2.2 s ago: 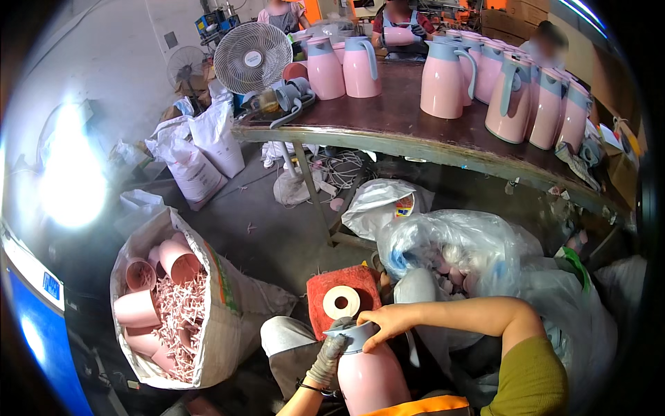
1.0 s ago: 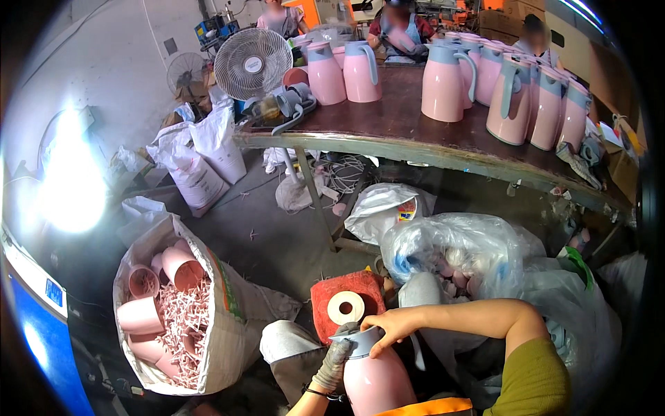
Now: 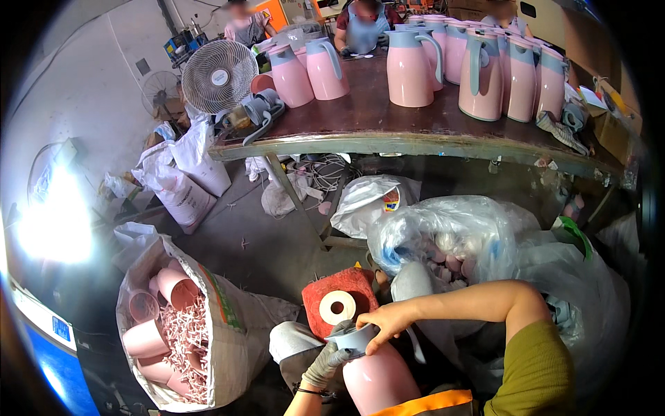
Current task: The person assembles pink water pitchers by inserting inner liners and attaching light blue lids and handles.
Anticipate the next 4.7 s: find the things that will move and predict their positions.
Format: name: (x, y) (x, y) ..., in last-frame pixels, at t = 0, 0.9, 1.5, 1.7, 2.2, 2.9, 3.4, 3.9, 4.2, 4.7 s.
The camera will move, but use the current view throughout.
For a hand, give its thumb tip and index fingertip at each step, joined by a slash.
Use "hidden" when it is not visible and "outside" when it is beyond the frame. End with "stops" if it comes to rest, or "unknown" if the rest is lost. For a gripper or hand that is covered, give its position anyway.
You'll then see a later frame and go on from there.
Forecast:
pink pitcher with light blue top: (375, 372) (369, 374) (370, 374) (367, 374) (369, 373) (368, 372) (352, 364) (270, 320) (275, 312) (298, 322)
cream ring-shaped roll: (337, 307) (337, 307) (337, 307) (337, 307) (337, 307) (337, 307) (338, 307) (302, 297) (257, 292) (310, 287)
left hand: (352, 352)/(354, 324) (357, 358)/(354, 325) (356, 359)/(355, 323) (357, 358)/(354, 323) (360, 356)/(355, 322) (362, 357)/(362, 322) (338, 310)/(326, 292) (317, 302)/(292, 287) (274, 296)/(243, 278) (333, 304)/(307, 266)
right hand: (369, 356)/(361, 331) (371, 358)/(362, 331) (372, 359)/(360, 334) (371, 357)/(361, 333) (372, 358)/(361, 333) (375, 356)/(363, 330) (382, 354)/(374, 326) (382, 304)/(373, 267) (346, 302)/(329, 271) (356, 301)/(338, 251)

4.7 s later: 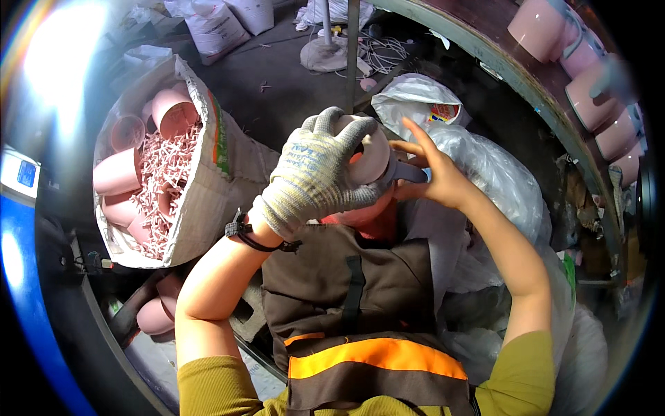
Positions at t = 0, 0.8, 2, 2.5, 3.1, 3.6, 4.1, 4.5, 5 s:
pink pitcher with light blue top: (369, 200) (362, 202) (474, 113) (554, 50) (546, 36) (540, 24) stops
cream ring-shaped roll: (359, 152) (368, 150) (336, 154) (347, 184) (340, 182) stops
pink pitcher body: (171, 291) (171, 291) (171, 291) (171, 291) (171, 291) (183, 311) (230, 254) (293, 244) (252, 289)
left hand: (378, 187)/(369, 122) (386, 181)/(383, 131) (345, 162)/(336, 136) (358, 199)/(348, 164) (184, 287)/(183, 283) (191, 313)/(193, 312) (174, 257)/(179, 250) (273, 239)/(252, 216) (256, 236)/(262, 233)
right hand: (397, 196)/(401, 126) (404, 185)/(412, 166) (552, 132)/(558, 102) (582, 54)/(592, 45) (504, 115)/(505, 97) (409, 155)/(405, 136) (291, 268)/(285, 267) (345, 258)/(338, 257) (318, 274)/(321, 270)

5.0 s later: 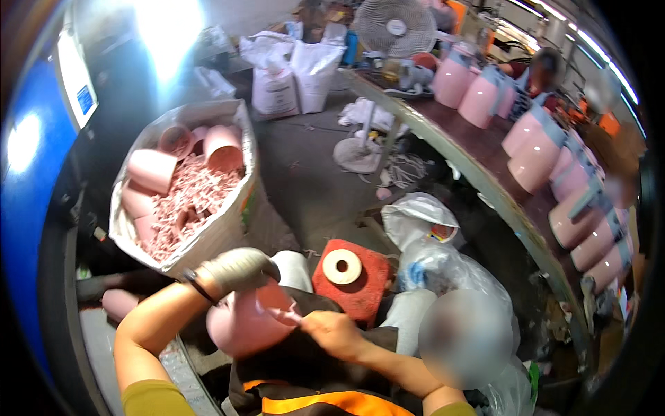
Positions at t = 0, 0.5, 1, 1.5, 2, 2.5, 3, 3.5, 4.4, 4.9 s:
pink pitcher body: (249, 318) (285, 351) (330, 346) (339, 359) (340, 356) (352, 376) (342, 366) (334, 361) (343, 353) (351, 354)
light blue pitcher top with handle: hidden hidden hidden hidden hidden (423, 328) (379, 324) (384, 314) (408, 310) (407, 310)
left hand: (267, 280)/(272, 280) (288, 307)/(293, 298) (331, 290)/(329, 304) (337, 314)/(348, 313) (349, 317)/(359, 314) (391, 338)/(409, 303) (364, 322)/(378, 314) (342, 310)/(349, 314) (352, 315)/(359, 312) (360, 317)/(368, 316)
right hand: (310, 327)/(312, 326) (352, 265)/(352, 246) (430, 410)/(427, 412) (451, 389)/(458, 391) (435, 388)/(441, 390) (415, 354)/(420, 348) (402, 328)/(389, 308) (393, 336)/(405, 316) (415, 332)/(409, 326) (413, 333)/(410, 325)

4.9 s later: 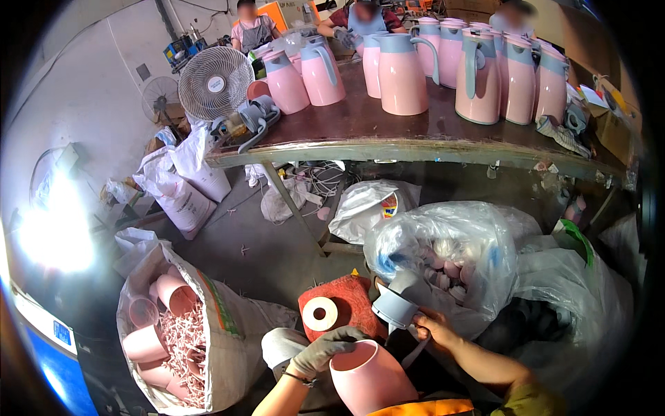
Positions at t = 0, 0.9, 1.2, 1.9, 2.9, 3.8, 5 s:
pink pitcher body: (372, 380) (353, 389) (367, 384) (366, 387) (360, 387) stops
light blue pitcher top with handle: (396, 306) (404, 311) (403, 306) (413, 303) (409, 303) (398, 305) (350, 338)
left hand: (354, 349)/(362, 342) (351, 357)/(356, 346) (350, 355)/(357, 346) (355, 355)/(363, 344) (340, 358)/(351, 351) (339, 360)/(351, 346) (320, 360)/(351, 340)
right hand: (416, 319)/(411, 312) (433, 319)/(427, 327) (430, 318)/(423, 324) (438, 311)/(429, 314) (434, 305)/(426, 312) (424, 305)/(417, 313) (367, 324)/(367, 325)

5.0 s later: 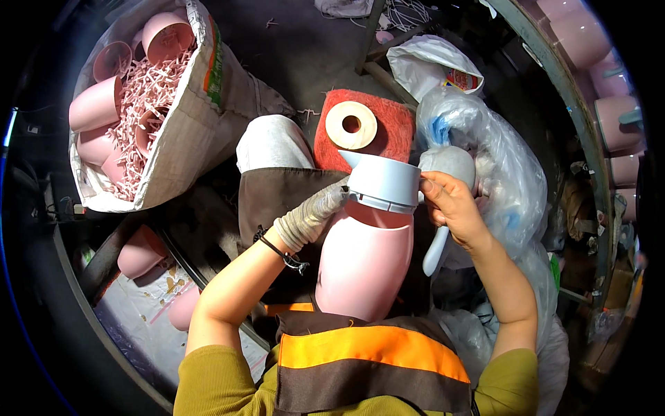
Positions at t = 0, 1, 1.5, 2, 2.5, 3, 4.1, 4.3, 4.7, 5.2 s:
cream ring-shaped roll: (351, 125) (351, 125) (351, 125) (351, 125) (351, 125) (351, 125) (407, 63) (402, 75) outside (424, 69)
pink pitcher body: (364, 262) (366, 275) (366, 282) (365, 284) (365, 285) (364, 278) (370, 153) (377, 151) (372, 140) (375, 145)
light blue pitcher top with handle: (383, 182) (384, 204) (382, 208) (388, 213) (395, 220) (392, 212) (413, 120) (408, 116) (382, 91) (399, 110)
left hand: (345, 193)/(379, 184) (379, 223)/(387, 194) (377, 229)/(385, 201) (384, 227)/(394, 200) (388, 198)/(393, 194) (355, 160)/(368, 152) (415, 106)/(406, 19) (421, 120)/(412, 40) (472, 39)/outside (443, 99)/(428, 36)
right hand: (424, 180)/(411, 180) (418, 205)/(409, 191) (416, 212)/(407, 201) (420, 216)/(409, 205) (407, 248)/(398, 169) (409, 259)/(387, 174) (403, 144)/(420, 53) (427, 135)/(439, 77) (432, 127)/(442, 105) (436, 129)/(436, 104)

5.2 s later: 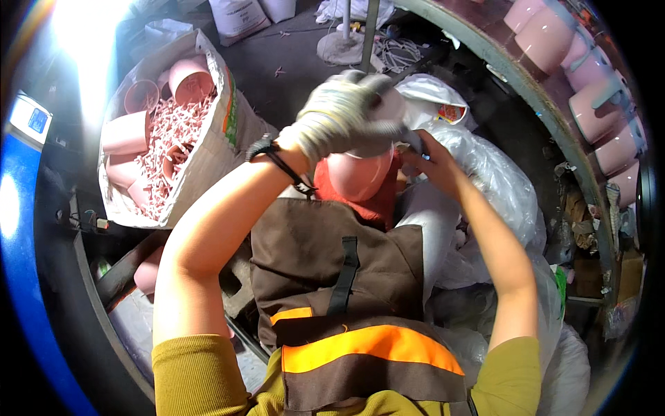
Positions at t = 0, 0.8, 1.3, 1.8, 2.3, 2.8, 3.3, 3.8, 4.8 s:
cream ring-shaped roll: (380, 107) (385, 103) (360, 131) (358, 166) stops
pink pitcher body: (359, 175) (357, 178) (499, 83) (528, 34) hidden hidden hidden hidden hidden
light blue pitcher top with handle: (376, 144) (398, 157) (543, 50) (557, 11) hidden hidden hidden hidden hidden
pink pitcher body: (148, 274) (148, 274) (148, 274) (148, 274) (148, 275) (148, 267) (214, 238) (180, 260) (415, 264)
pink plastic sprue piece: hidden hidden hidden hidden hidden (149, 255) (219, 192) (430, 137) hidden
left hand: (397, 127)/(384, 80) (405, 112)/(395, 56) (367, 141)/(358, 112) (304, 177)/(296, 156) (173, 277)/(154, 268) (135, 276)/(129, 258) (209, 203)/(202, 218) (162, 245)/(165, 251) (366, 197)/(349, 213)
right hand: (407, 155)/(408, 134) (403, 169)/(409, 142) (558, 114)/(571, 95) (560, 45)/(567, 36) (478, 92)/(478, 76) (218, 267)/(217, 221) (323, 258)/(299, 229) (327, 181)/(343, 162) (454, 310)/(458, 311)

